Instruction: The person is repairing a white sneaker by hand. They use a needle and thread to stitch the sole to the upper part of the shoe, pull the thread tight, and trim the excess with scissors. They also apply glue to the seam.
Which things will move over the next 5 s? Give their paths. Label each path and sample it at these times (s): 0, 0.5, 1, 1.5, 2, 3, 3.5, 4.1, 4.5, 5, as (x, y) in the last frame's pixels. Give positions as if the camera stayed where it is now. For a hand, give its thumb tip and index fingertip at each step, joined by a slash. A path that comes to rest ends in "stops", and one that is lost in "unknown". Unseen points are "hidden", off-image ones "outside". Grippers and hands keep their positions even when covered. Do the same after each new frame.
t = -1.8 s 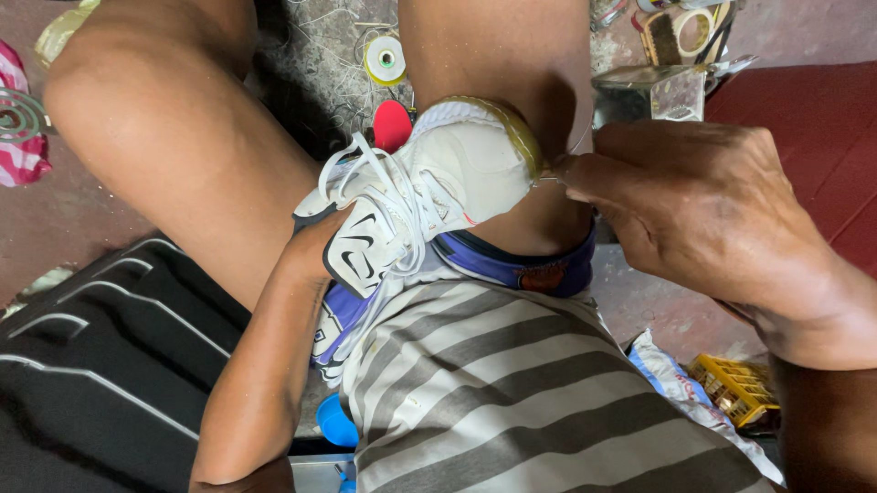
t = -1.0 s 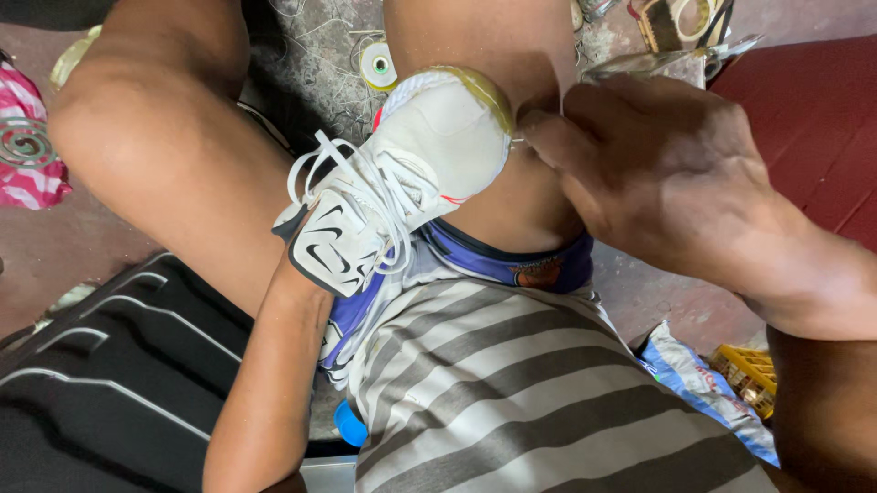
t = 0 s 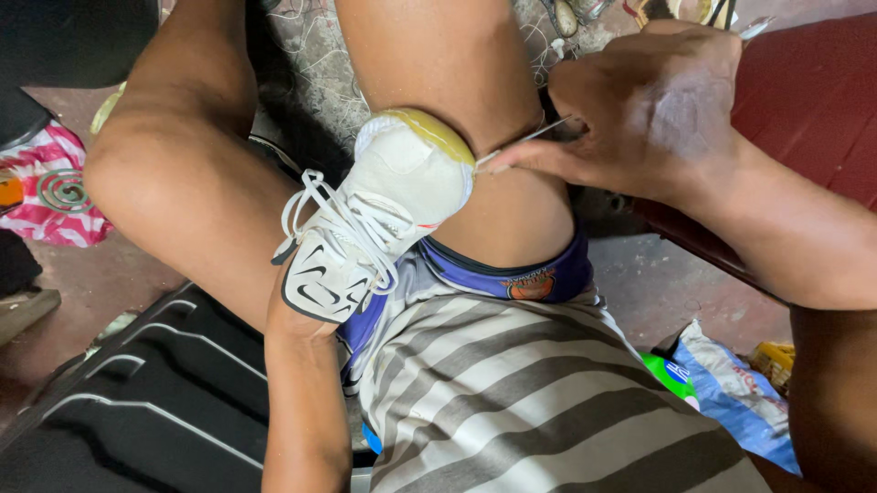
white sneaker: (381, 208) (377, 200) (361, 187) (364, 180) (382, 181) (421, 174) (360, 204) (354, 218) (384, 220) (394, 199)
stitching awl with yellowish handle: (551, 126) (578, 137) (565, 148) (560, 158) (587, 119) (564, 177) (543, 197) (577, 183) (602, 173) (514, 157)
white stitching thread: (484, 162) (496, 168) (495, 177) (479, 182) (505, 156) (494, 182) (480, 197) (492, 172) (529, 178) (500, 159)
left hand: (318, 239)/(338, 226) (260, 290)/(252, 268) (484, 200)/(486, 171) (468, 199)/(466, 187) (443, 188)/(452, 175) (444, 190)/(407, 99) (518, 212)/(507, 99) (527, 224)/(463, 97) (307, 282)/(290, 268) (359, 283)/(360, 257)
right hand: (505, 179)/(596, 130) (537, 174)/(611, 143) (524, 193)/(595, 160) (507, 206)/(504, 157) (537, 141)/(541, 144) (504, 197)/(516, 183) (504, 209)/(513, 189) (624, 144)/(610, 122) (561, 207)/(577, 119) (447, 189)/(461, 107)

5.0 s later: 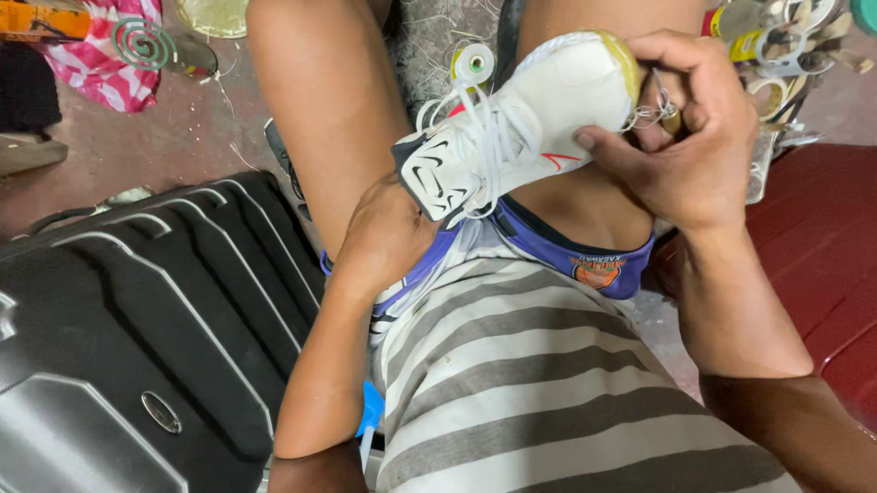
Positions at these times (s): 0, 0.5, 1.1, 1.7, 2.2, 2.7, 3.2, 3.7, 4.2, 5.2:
white sneaker: (518, 126) (540, 120) (534, 125) (496, 135) (486, 134) (487, 143) (478, 157) (565, 119) (589, 98) (581, 79)
stitching awl with yellowish handle: (667, 112) (697, 117) (683, 126) (642, 143) (628, 144) (740, 126) (620, 132) (723, 113) (719, 121) (654, 83)
white stitching thread: (644, 115) (331, 198) (362, 187) (596, 150) (580, 139) (624, 145) (343, 201) (645, 109) (624, 115) (631, 105)
left hand: (437, 205)/(446, 181) (285, 207)/(275, 237) (438, 196)/(434, 174) (421, 175)/(431, 173) (421, 174)/(425, 169) (429, 189)/(431, 170) (413, 212)/(408, 207) (552, 198)/(527, 173) (617, 138)/(613, 130) (599, 103)/(601, 95)
right hand: (577, 130)/(639, 46) (596, 123)/(661, 50) (598, 132)/(668, 58) (585, 182)/(678, 44) (594, 174)/(633, 104) (731, 120)/(722, 132) (608, 92)/(626, 101) (769, 49)/(739, 68) (744, 69)/(728, 77) (576, 151)/(576, 159)

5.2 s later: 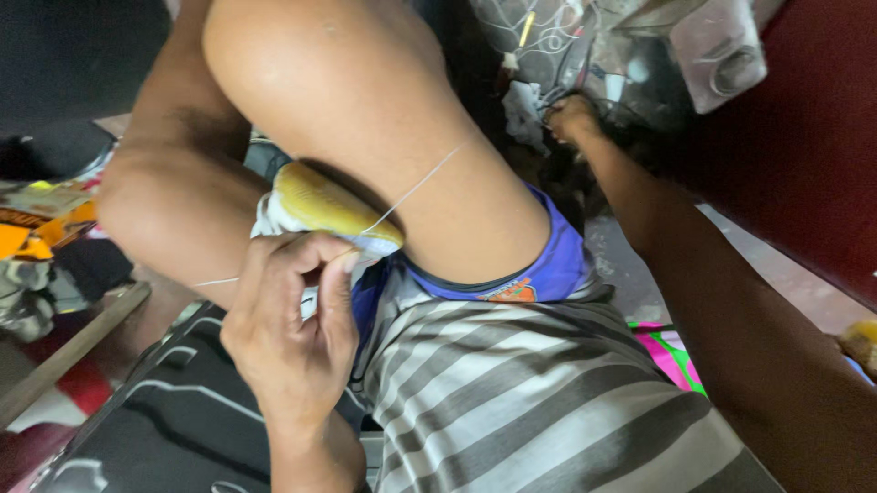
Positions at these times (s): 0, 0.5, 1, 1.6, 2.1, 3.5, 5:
white sneaker: (326, 219) (332, 236) (319, 258) (324, 272) (323, 277) (298, 295) (325, 253)
white stitching thread: (414, 189) (439, 179) (429, 184) (419, 185) (395, 220) (436, 194) (436, 194)
metal scissors: hidden hidden hidden (570, 305) (483, 291) hidden hidden
left hand: (342, 247)/(329, 250) (362, 270)/(345, 265) (338, 272)/(325, 272) (331, 296)/(326, 296) (312, 309)/(315, 312) (133, 329)/(13, 321) (291, 221)/(271, 139)
right hand: (532, 103)/(540, 108) (541, 93)/(562, 95) (590, 118)/(594, 141) (667, 366)/(627, 318) (591, 351)/(576, 304) (674, 128)/(646, 160) (552, 83)/(550, 85)

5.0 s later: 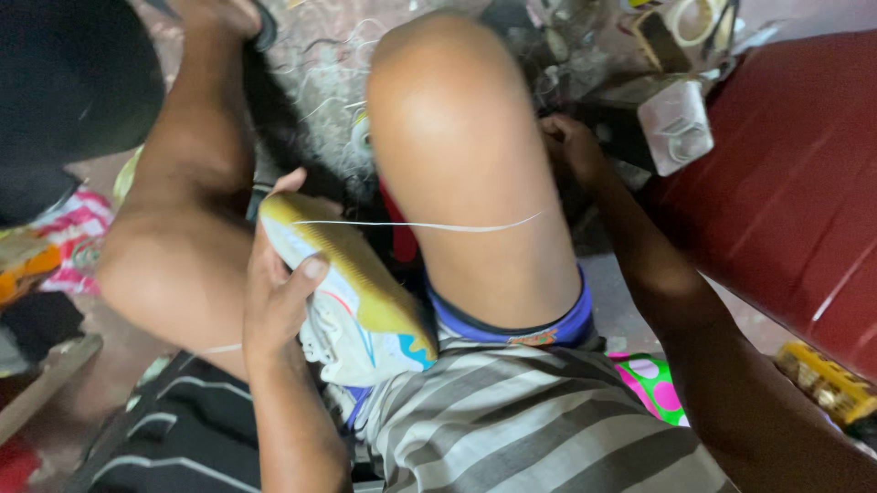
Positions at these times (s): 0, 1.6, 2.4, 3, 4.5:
white sneaker: (345, 290) (337, 280) (324, 373) (331, 376) (338, 350)
small white glue bottle: hidden hidden (437, 344) (410, 372) (424, 295)
left hand: (328, 260)/(297, 174) (334, 275)/(287, 187) (340, 391)/(243, 319) (347, 399)/(252, 319) (340, 368)/(266, 283)

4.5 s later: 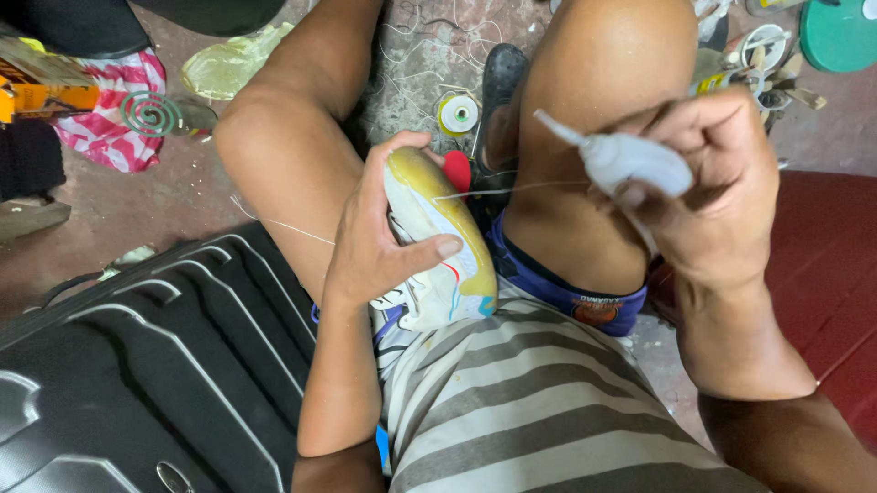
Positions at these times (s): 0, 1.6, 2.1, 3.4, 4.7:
white sneaker: (436, 240) (521, 31) (517, 67) (541, 318) (574, 298)
white stitching thread: (510, 189) (510, 189) (510, 189) (557, 258) (406, 254)
left hand: (459, 242)/(417, 137) (474, 140)/(428, 85) (506, 159)/(461, 72) (560, 334)/(548, 205) (474, 326)/(463, 266)

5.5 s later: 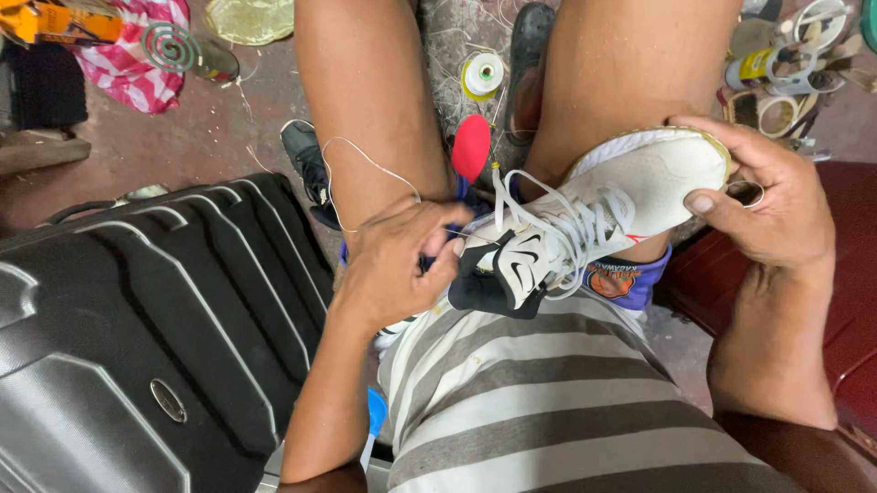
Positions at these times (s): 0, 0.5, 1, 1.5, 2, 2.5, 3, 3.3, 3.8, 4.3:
white sneaker: (596, 219) (559, 201) (554, 189) (558, 186) (608, 160) (589, 144) (572, 109) (555, 94) (561, 109) (573, 135)
stitching awl with yellowish handle: hidden hidden hidden hidden hidden (776, 41) (753, 15) outside hidden hidden
white stitching thread: (384, 171) (412, 217) (416, 228) (431, 210) (704, 144) (637, 135) stops
left hand: (453, 251)/(465, 209) (405, 256)/(420, 254) (456, 260)/(444, 260) (382, 243)/(383, 233) (620, 210)/(587, 74) (620, 198)/(609, 40) (610, 164)/(589, 1) (609, 143)/outside (602, 162)/(566, 7) (598, 194)/(593, 33)
right hand: (690, 201)/(687, 132) (653, 209)/(670, 121) (633, 196)/(636, 207) (680, 157)/(675, 177) (795, 123)/(785, 128) (614, 217)/(620, 209) (617, 124)/(624, 108) (611, 110)/(617, 97) (602, 125)/(617, 117) (742, 132)/(721, 146)

